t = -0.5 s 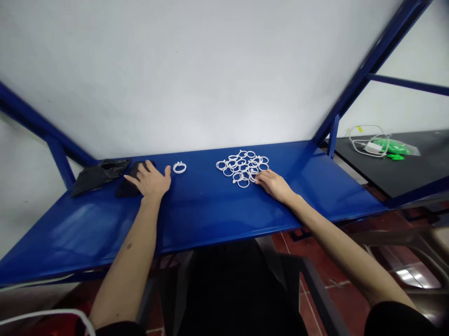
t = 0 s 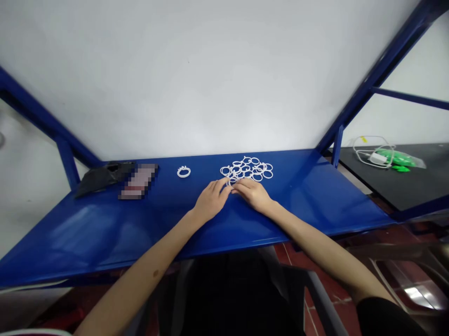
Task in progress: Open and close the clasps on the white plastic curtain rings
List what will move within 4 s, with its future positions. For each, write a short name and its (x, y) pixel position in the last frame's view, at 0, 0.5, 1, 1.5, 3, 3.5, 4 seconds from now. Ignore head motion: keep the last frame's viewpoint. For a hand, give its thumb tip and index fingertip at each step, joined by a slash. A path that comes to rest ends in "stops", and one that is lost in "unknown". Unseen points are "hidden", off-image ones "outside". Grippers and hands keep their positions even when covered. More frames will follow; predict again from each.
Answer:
small stack of white curtain rings: (229, 184) (227, 187) (215, 178) (218, 180) (229, 193) stops
white plastic curtain ring: hidden hidden hidden hidden (247, 189) (248, 189) (230, 188)
left hand: (226, 190)/(230, 186) (224, 193)/(226, 195) (213, 183)/(216, 183) (217, 185)/(218, 186) (230, 200)/(228, 200) (227, 199)/(227, 200) (228, 197)/(228, 200)
right hand: (234, 191)/(231, 188) (227, 195)/(228, 193) (245, 181)/(245, 181) (239, 187)/(239, 186) (234, 194)/(236, 186) (250, 195)/(249, 195) (233, 195)/(233, 197)

